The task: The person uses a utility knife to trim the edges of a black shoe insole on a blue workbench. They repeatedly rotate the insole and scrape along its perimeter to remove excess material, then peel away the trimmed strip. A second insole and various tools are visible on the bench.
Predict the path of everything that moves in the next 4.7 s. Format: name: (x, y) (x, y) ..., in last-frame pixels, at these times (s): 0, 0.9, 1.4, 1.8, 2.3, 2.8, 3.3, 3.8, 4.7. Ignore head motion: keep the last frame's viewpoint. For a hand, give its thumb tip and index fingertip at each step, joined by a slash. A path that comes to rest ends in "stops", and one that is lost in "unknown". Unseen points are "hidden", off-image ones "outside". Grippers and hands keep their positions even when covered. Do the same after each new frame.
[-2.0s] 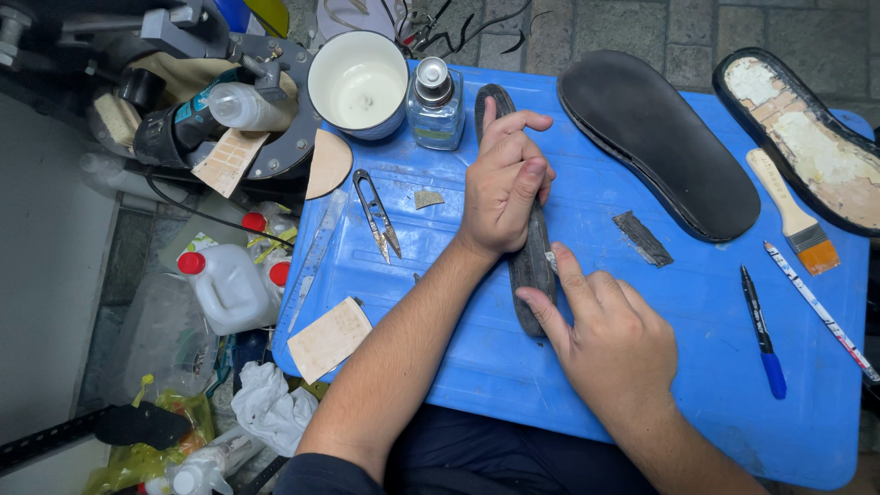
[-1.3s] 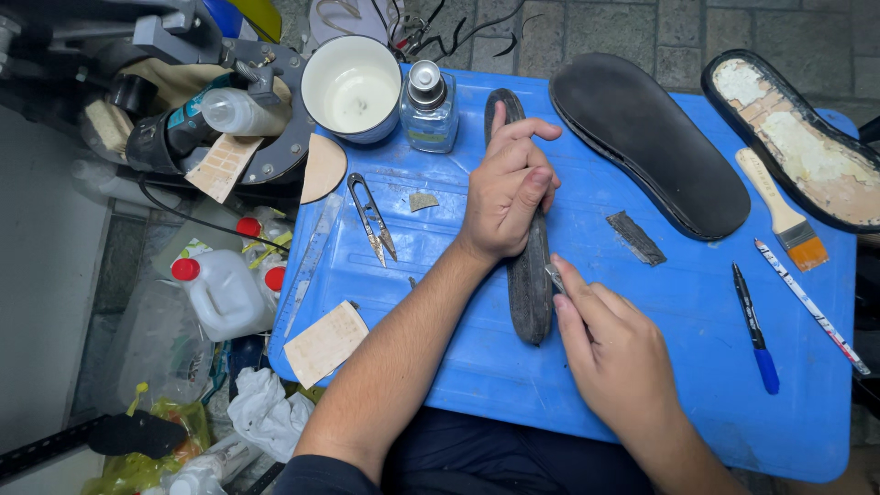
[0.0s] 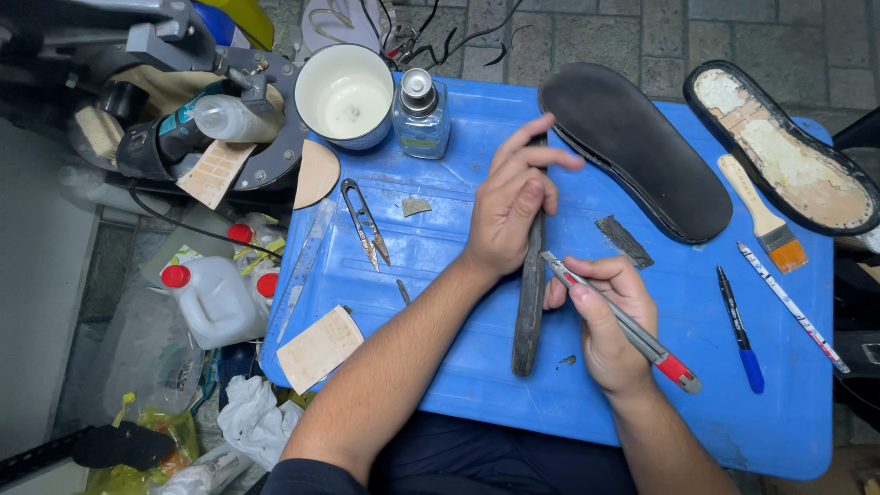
grey and red utility knife: (622, 323) (619, 362) (639, 344) (625, 363) (621, 389) (618, 404) (613, 418) (627, 415) (634, 356)
left hand: (536, 182)/(548, 208) (559, 184)/(551, 215) (572, 235)/(556, 245) (568, 219)/(550, 240) (569, 220)/(550, 240) (570, 218)/(554, 236) (573, 215)/(555, 235) (577, 217)/(561, 230) (568, 205)/(556, 224)
right hand: (580, 287)/(572, 264) (568, 316)/(564, 305) (578, 305)/(575, 294) (566, 309)/(571, 305) (559, 330)/(569, 331) (560, 345)/(570, 351) (560, 358)/(570, 365) (581, 369)/(585, 365) (574, 306)/(579, 300)

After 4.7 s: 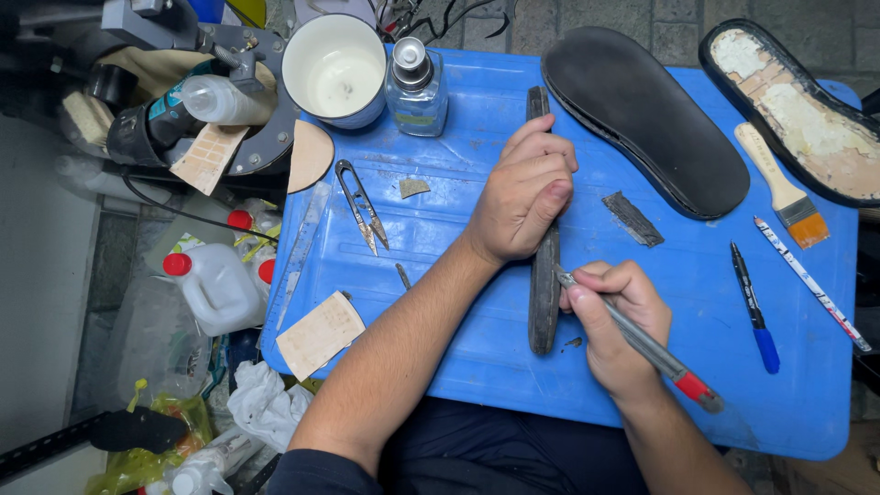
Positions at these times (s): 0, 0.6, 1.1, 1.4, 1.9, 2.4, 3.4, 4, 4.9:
black shoe insole: (545, 224) (542, 220) (546, 209) (535, 190) (536, 180) (543, 182) (543, 180) (547, 178) (542, 183)
grey and red utility knife: (641, 340) (625, 392) (620, 395) (619, 367) (592, 370) (609, 375) (603, 358) (614, 359) (607, 351)
left hand: (570, 182)/(558, 203) (567, 182)/(556, 201) (575, 276)/(564, 282) (520, 214)/(536, 254) (543, 218)/(542, 250) (549, 219)/(548, 252) (546, 212)/(547, 251) (550, 220)/(558, 250) (549, 216)/(563, 249)
right hand: (578, 289)/(583, 283) (569, 340)/(577, 335) (571, 345)/(577, 337) (566, 312)/(573, 306) (552, 307)/(559, 304) (561, 314)/(569, 313) (554, 301)/(563, 302) (570, 306)/(580, 302) (559, 297)/(568, 299)

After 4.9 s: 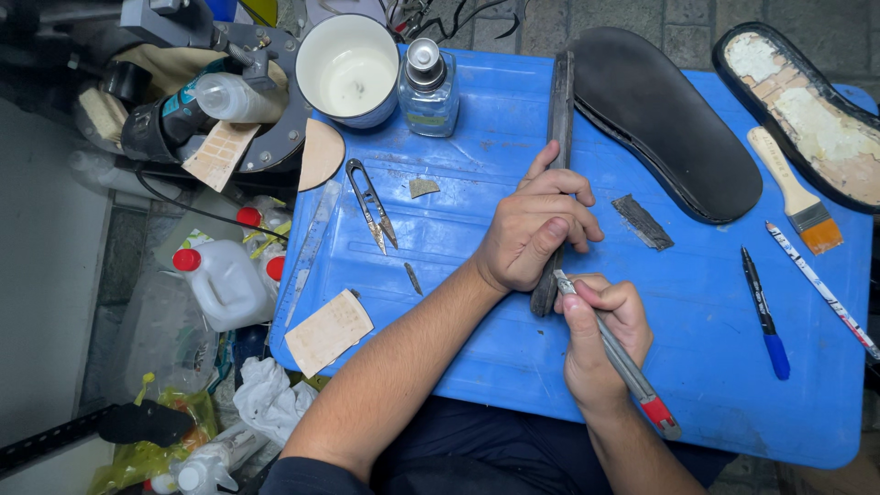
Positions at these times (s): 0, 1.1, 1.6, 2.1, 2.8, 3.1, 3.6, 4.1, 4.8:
black shoe insole: (557, 184) (554, 182) (548, 191) (549, 288) (546, 296) (545, 297) (548, 279) (547, 257) (542, 236)
grey and red utility knife: (617, 355) (624, 401) (680, 370) (736, 340) (706, 348) (699, 349) (725, 355) (749, 355) (721, 334)
left hand: (564, 217)/(576, 251) (572, 218)/(583, 232) (557, 201)/(526, 122) (555, 303)/(594, 263) (602, 286)/(587, 286) (600, 275)/(582, 277) (590, 305)/(611, 255) (614, 296)/(602, 246) (616, 275)/(596, 237)
right hand: (569, 299)/(579, 302) (579, 337)/(587, 337) (635, 318)/(639, 306) (670, 284)/(684, 270) (633, 296)/(667, 297) (632, 295)/(666, 297) (685, 301)/(697, 281) (667, 318)/(693, 295) (645, 297)/(665, 285)

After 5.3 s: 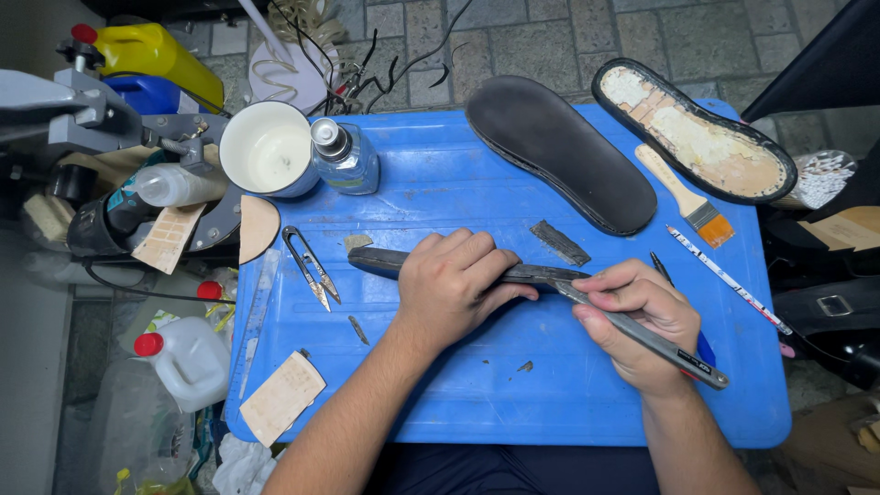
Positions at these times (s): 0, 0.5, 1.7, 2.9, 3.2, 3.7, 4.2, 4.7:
grey and red utility knife: (641, 334) (650, 333) (673, 344) (640, 336) (645, 339) (659, 340) (666, 344) (655, 348)
right hand: (580, 311)/(595, 303) (597, 309)/(608, 308) (625, 314)/(637, 315) (577, 301)/(588, 304) (586, 305)/(598, 308) (603, 308)/(613, 311) (621, 311)/(630, 317) (599, 320)/(612, 312)

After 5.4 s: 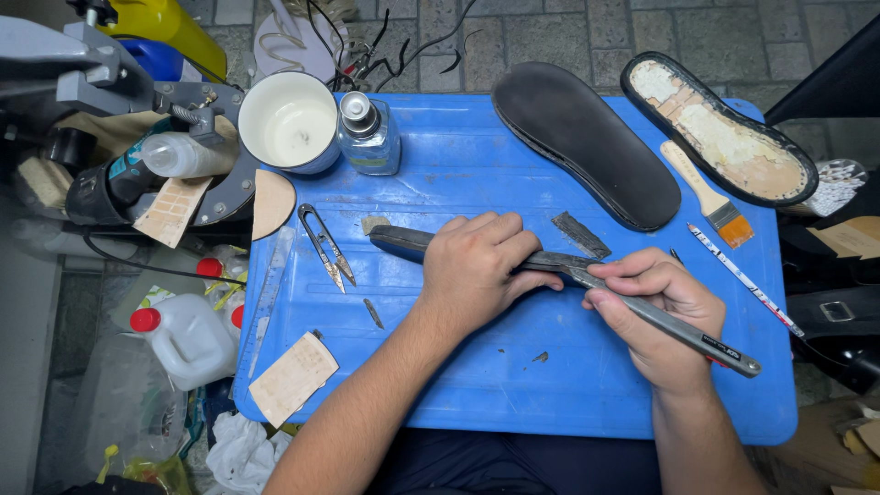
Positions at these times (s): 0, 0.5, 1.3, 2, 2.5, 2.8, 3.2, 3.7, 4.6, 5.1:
black shoe insole: (488, 257) (490, 256) (499, 258) (498, 259) (500, 258) (491, 261) (492, 297) (488, 302) (490, 313) (496, 326)
grey and red utility knife: (664, 322) (663, 324) (684, 338) (690, 339) (692, 329) (733, 336) (659, 311) (631, 306) (621, 304) (629, 318)
left hand: (561, 289)/(524, 259) (561, 287)/(524, 260) (563, 292)/(524, 264) (563, 293)/(525, 263) (567, 292)/(528, 261) (560, 285)/(522, 260) (566, 310)/(530, 276) (552, 272)/(531, 275) (568, 281)/(550, 289) (574, 282)/(564, 289)
right hand: (599, 293)/(612, 285) (598, 293)/(611, 294) (629, 302)/(641, 308) (645, 305)/(654, 313) (666, 305)/(670, 311) (730, 310)/(711, 311) (633, 272)/(600, 256) (632, 269)/(589, 268) (618, 262)/(585, 277) (616, 278)/(604, 296)

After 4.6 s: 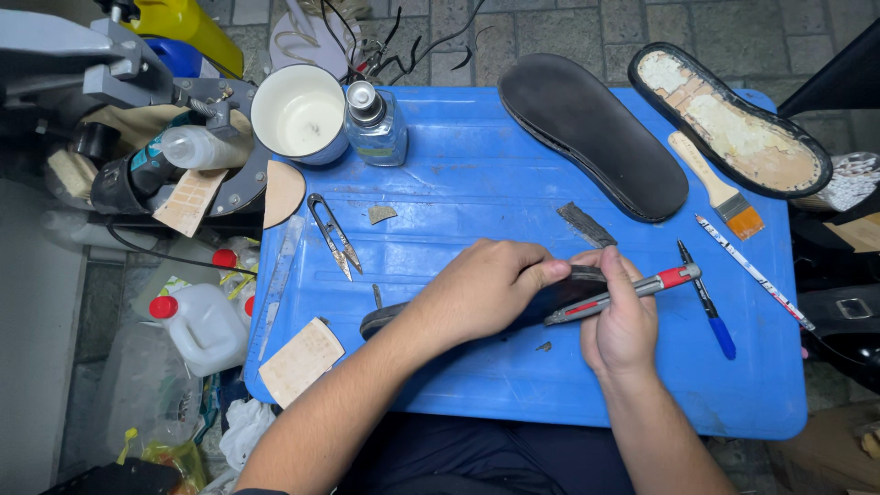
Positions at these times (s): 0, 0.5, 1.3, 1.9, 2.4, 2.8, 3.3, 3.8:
black shoe insole: (491, 302) (497, 316) (502, 323) (501, 316) (513, 317) (505, 297) (510, 257) (509, 259)
grey and red utility knife: (623, 294) (631, 309) (629, 297) (631, 301) (649, 290) (666, 295) (701, 296) (693, 296)
left hand: (567, 269)/(550, 279) (574, 271)/(565, 279) (597, 262)/(570, 271) (590, 258)/(572, 266) (572, 316)/(549, 278) (534, 298)/(555, 264) (533, 249)/(570, 232) (549, 268)/(567, 237)
right hand: (620, 252)/(587, 267) (619, 269)/(607, 287) (614, 253)/(607, 277) (614, 261)/(608, 281) (656, 251)/(627, 270) (693, 259)/(643, 261) (636, 276)/(654, 257) (624, 279)/(637, 263)

